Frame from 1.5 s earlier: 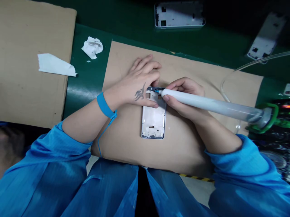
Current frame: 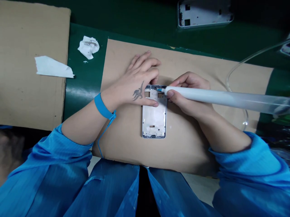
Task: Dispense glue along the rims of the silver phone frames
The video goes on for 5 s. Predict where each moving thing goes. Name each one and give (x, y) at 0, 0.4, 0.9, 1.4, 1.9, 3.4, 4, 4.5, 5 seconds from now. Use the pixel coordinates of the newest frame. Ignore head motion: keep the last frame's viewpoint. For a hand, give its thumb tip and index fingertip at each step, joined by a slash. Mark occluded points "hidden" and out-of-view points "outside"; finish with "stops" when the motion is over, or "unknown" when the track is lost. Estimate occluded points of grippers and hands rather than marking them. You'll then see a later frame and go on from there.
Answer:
white glue syringe with blue tip and air hose: (225, 99) (225, 98) (225, 98) (223, 97) (222, 97) (240, 39) (267, 35) (207, 108) (209, 96)
silver phone frame: (155, 112) (155, 112) (155, 112) (155, 112) (155, 112) outside stops
silver phone frame: (205, 13) (205, 13) (205, 13) (205, 13) (205, 13) (258, 14) (272, 34) (206, 57) (164, 102)
left hand: (155, 107)/(153, 87) (154, 107)/(153, 88) (157, 109)/(157, 88) (156, 107)/(155, 87) (156, 107)/(154, 86) (126, 62)/(135, 37) (129, 63)/(135, 43) (132, 67)/(135, 49) (157, 98)/(150, 74)
right hand: (161, 94)/(171, 89) (161, 93)/(172, 89) (162, 90)/(172, 87) (163, 90)/(170, 86) (161, 92)/(170, 85) (228, 40)/(245, 15) (234, 36)/(276, 2) (173, 96)/(183, 49) (189, 84)/(195, 64)

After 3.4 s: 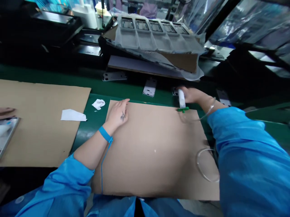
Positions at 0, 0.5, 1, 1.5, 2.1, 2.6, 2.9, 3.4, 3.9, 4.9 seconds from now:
white glue syringe with blue tip and air hose: (182, 99) (191, 99) (168, 131) (174, 127) (182, 126) (179, 130) (177, 131) (175, 130) (173, 129) (171, 127)
silver phone frame: (182, 92) (191, 99) (155, 112) (151, 133) (147, 138) stops
left hand: (126, 111)/(130, 100) (127, 111)/(130, 102) (129, 113)/(130, 105) (146, 131)/(140, 116) (149, 135)/(144, 123) (150, 136)/(145, 123) (149, 135)/(145, 123) (150, 134)/(149, 124) (150, 135)/(146, 124) (150, 136)/(146, 123)
right hand: (177, 100)/(178, 92) (178, 98)/(186, 89) (152, 127)/(149, 109) (161, 121)/(162, 111) (153, 125)/(157, 123) (149, 130)/(152, 124) stops

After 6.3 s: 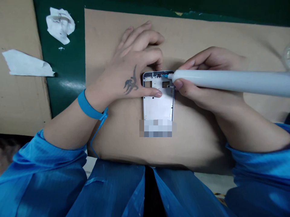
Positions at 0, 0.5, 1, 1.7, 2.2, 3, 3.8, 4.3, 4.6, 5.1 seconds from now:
white glue syringe with blue tip and air hose: (236, 81) (231, 79) (218, 82) (233, 84) (203, 62) outside (263, 85) (199, 112) (228, 97) (259, 83)
silver phone frame: (159, 104) (157, 104) (149, 105) (151, 106) (184, 22) hidden hidden hidden hidden hidden
silver phone frame: hidden hidden hidden hidden hidden hidden outside (159, 124) (165, 109) (158, 107)
left hand: (163, 97)/(157, 74) (162, 99)/(158, 74) (158, 96)/(158, 73) (162, 98)/(159, 75) (123, 38)/(131, 36) (123, 45)/(129, 36) (127, 48)/(130, 35) (146, 90)/(151, 56) (157, 89)/(156, 54) (153, 96)/(150, 74)
right hand: (166, 88)/(179, 75) (167, 85)/(179, 72) (164, 94)/(175, 73) (167, 91)/(183, 73) (176, 35)/(186, 3) outside (261, 64)/outside (176, 94)/(174, 81) (188, 88)/(183, 42) (166, 78)/(180, 71)

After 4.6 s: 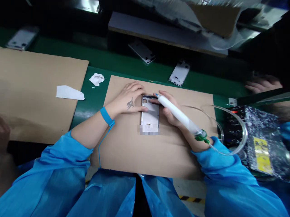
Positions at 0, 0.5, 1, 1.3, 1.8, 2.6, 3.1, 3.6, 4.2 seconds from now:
white glue syringe with blue tip and air hose: (180, 116) (188, 111) (184, 113) (184, 114) (184, 113) (186, 113) stops
silver phone frame: (150, 115) (148, 120) (148, 120) (148, 121) (149, 122) (149, 122) stops
left hand: (148, 113)/(147, 96) (146, 117)/(144, 105) stops
right hand: (162, 111)/(158, 93) (152, 107)/(159, 105) (150, 109)/(156, 105) (149, 110)/(155, 105) (150, 110)/(156, 106) (151, 108)/(158, 107) (152, 108)/(159, 107) stops

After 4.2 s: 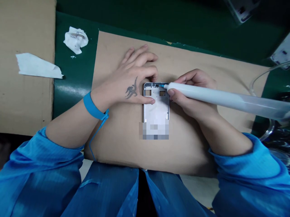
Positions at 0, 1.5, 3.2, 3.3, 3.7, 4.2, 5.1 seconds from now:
white glue syringe with blue tip and air hose: (229, 100) (228, 102) (272, 23) (278, 19) (281, 23) (182, 109) (222, 104)
silver phone frame: (156, 111) (156, 111) outside stops
silver phone frame: (243, 8) (243, 8) (243, 8) hidden hidden (157, 97) (151, 115)
left hand: (152, 103)/(152, 85) (153, 104)/(153, 86) (131, 62)/(134, 52) (131, 62)/(134, 52) (130, 64)/(135, 52) (144, 79)/(145, 54) (149, 98)/(146, 87)
right hand: (162, 92)/(175, 87) (164, 94)/(175, 89) (250, 25)/outside (250, 27)/outside (255, 28)/outside (171, 99)/(179, 84) (164, 98)/(169, 86)

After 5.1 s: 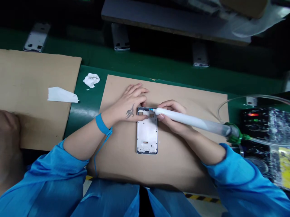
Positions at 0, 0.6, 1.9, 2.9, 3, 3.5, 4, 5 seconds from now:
left hand: (145, 117)/(142, 109) (149, 119)/(144, 110) (149, 121)/(145, 109) stops

